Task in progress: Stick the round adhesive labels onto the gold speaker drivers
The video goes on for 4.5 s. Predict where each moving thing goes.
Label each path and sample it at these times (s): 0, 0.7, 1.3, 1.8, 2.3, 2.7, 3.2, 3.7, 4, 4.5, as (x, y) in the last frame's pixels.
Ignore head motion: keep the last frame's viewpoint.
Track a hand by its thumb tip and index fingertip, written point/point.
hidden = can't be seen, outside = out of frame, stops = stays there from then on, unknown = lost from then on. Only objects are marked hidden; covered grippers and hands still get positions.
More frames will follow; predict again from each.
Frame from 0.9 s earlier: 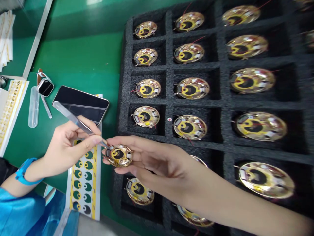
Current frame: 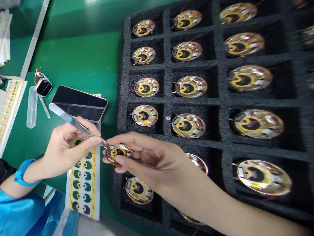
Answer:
metal tweezers: (78, 125) (56, 125) (61, 115) (77, 117) (87, 118) (66, 105) (72, 107) (71, 106) (67, 105) (65, 103)
gold speaker driver: (119, 154) (120, 156) (119, 158) (120, 169) hidden hidden hidden outside stops
round yellow adhesive label: (116, 154) (118, 155) (117, 158) (118, 167) hidden hidden outside outside stops
left hand: (106, 139)/(100, 141) (82, 134)/(80, 130) (74, 118)/(79, 128) (82, 159)/(95, 147) (87, 130)/(97, 126) (76, 101)/(74, 124) (80, 102)/(78, 126) (79, 102)/(80, 122) (79, 103)/(81, 115) (84, 109)/(82, 109)
right hand: (110, 157)/(102, 148) (108, 155)/(108, 149) (114, 156)/(105, 146) (110, 168)/(107, 150) (132, 162)/(127, 140) unknown

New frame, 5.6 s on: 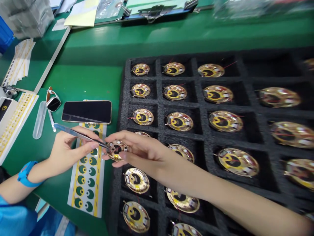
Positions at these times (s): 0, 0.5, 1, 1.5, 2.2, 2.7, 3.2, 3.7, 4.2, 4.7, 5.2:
metal tweezers: (81, 136) (85, 136) (72, 132) (70, 146) (71, 155) (80, 131) (86, 132) (85, 131) (84, 130) stops
gold speaker driver: (117, 150) (119, 150) (124, 148) (123, 148) (123, 149) (115, 152) (113, 157) stops
round yellow adhesive label: hidden hidden hidden hidden hidden (115, 166) (112, 159) stops
left hand: (98, 144)/(98, 141) (100, 144)/(98, 143) (85, 143)/(81, 141) (81, 153)/(83, 152) (81, 162)/(81, 164) (93, 140)/(88, 136) (102, 141)/(95, 138) (102, 140)/(95, 138) (103, 140)/(95, 138) (98, 142)/(95, 139) (99, 142)/(96, 140)
right hand: (114, 156)/(103, 148) (112, 156)/(106, 147) (110, 151)/(110, 144) (112, 149)/(109, 143) (110, 148)/(107, 145) (116, 159)/(101, 143) (112, 161)/(95, 147) (112, 162)/(95, 143) (112, 162)/(95, 143) (112, 161)/(98, 140) (111, 162)/(98, 147)

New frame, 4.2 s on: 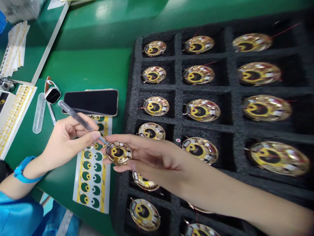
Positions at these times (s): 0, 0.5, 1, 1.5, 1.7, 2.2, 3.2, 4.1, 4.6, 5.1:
metal tweezers: (84, 123) (84, 124) (83, 123) (82, 125) (82, 125) (80, 139) (68, 126) (63, 117) (66, 117) (72, 124)
gold speaker driver: (119, 153) (119, 152) (119, 152) (119, 153) (119, 153) (122, 155) (122, 162) hidden outside outside
round yellow adhesive label: (117, 153) (117, 152) (117, 152) (117, 153) (117, 153) (120, 154) (120, 161) hidden outside outside
left hand: (107, 134)/(97, 132) (102, 136)/(97, 133) (102, 136)/(99, 135) (105, 138)/(98, 137) (106, 137)/(99, 138) (103, 151)/(109, 152) (92, 134)/(91, 132) (81, 121)/(77, 121) (85, 122)/(80, 121) (89, 129)/(89, 128)
right hand: (118, 159)/(97, 138) (118, 158)/(101, 135) (117, 158)/(101, 142) (112, 157)/(99, 148) (111, 158)/(100, 151) (109, 158)/(108, 152) (120, 167)/(107, 157) outside outside unknown

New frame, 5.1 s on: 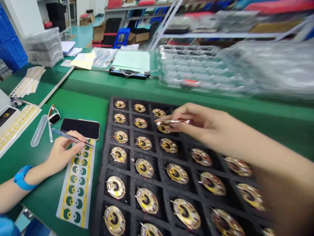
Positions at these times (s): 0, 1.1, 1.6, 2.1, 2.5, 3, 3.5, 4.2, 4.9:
metal tweezers: (74, 138) (81, 152) (80, 147) (68, 146) (69, 148) (68, 151) (73, 141) (84, 142) (80, 140)
gold speaker driver: hidden (107, 161) (109, 159) (112, 157) (112, 156) (112, 157) (107, 158) stops
round yellow adhesive label: hidden hidden hidden hidden hidden hidden (98, 165) (105, 160) (105, 159)
left hand: (85, 143)/(84, 144) (96, 161)/(98, 163) (94, 155)/(91, 156) (80, 152)/(77, 154) (79, 154)/(77, 156) (76, 156)/(78, 158) (80, 146)/(80, 146) (94, 147)/(91, 147) (93, 147)/(89, 148)

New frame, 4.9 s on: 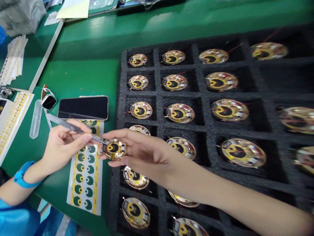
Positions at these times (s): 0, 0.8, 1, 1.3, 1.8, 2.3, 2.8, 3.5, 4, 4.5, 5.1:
metal tweezers: (76, 128) (74, 131) (74, 132) (74, 136) (59, 135) (65, 132) (62, 126) (63, 123) (60, 123) (76, 135) (81, 145)
gold speaker driver: (115, 149) (114, 148) (115, 148) (118, 149) (122, 159) (117, 157) (152, 137) (289, 70) (294, 80) stops
gold speaker driver: (298, 120) (298, 120) (298, 120) (298, 120) (298, 120) (298, 120) (298, 120) (298, 120) outside (117, 153) (118, 158)
round yellow adhesive label: (113, 149) (113, 147) (114, 147) (116, 148) (121, 158) (116, 157) (149, 136) (286, 70) (286, 82) stops
left hand: (94, 136)/(90, 137) (95, 137)/(92, 138) (95, 137)/(94, 139) (96, 142)/(97, 142) (78, 139)/(77, 136) (84, 136)/(82, 133) (81, 129)/(79, 129) (81, 128)/(78, 129) (81, 127)/(76, 128) (92, 142)/(90, 142) (99, 156)/(103, 154)
right hand: (115, 154)/(101, 140) (113, 160)/(102, 140) (112, 153)/(101, 140) (109, 153)/(106, 142) (110, 160)/(112, 157) (113, 157)/(106, 150) (144, 135)/(136, 121) (249, 71)/(244, 63) (274, 107)/(305, 115) (118, 157)/(103, 143) (119, 164)/(99, 151)

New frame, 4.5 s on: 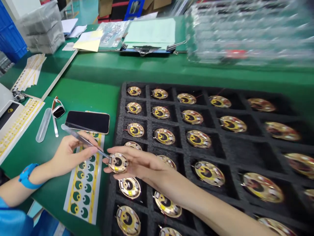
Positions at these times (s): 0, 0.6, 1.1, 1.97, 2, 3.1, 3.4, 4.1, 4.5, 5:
metal tweezers: (86, 142) (89, 151) (91, 151) (75, 134) (75, 135) (74, 142) (77, 138) (92, 140) stops
gold speaker driver: (118, 163) (121, 166) (121, 166) (127, 164) (126, 164) (126, 165) (122, 165) (119, 166) stops
round yellow adhesive label: hidden hidden hidden hidden hidden hidden (103, 167) (119, 165) stops
left hand: (99, 149)/(97, 150) (104, 162)/(107, 161) (105, 162)/(107, 162) (88, 142)/(86, 142) (88, 142)/(85, 142) (83, 150)/(84, 151) (86, 144)/(86, 144) (106, 148)/(101, 145) stops
right hand: (119, 165)/(106, 152) (120, 170)/(104, 158) (120, 172)/(105, 159) (115, 168)/(112, 158) (115, 167)/(112, 158) (114, 167)/(111, 160) (117, 167)/(109, 157) (115, 176)/(101, 155) (115, 176)/(102, 153) (116, 176)/(103, 152)

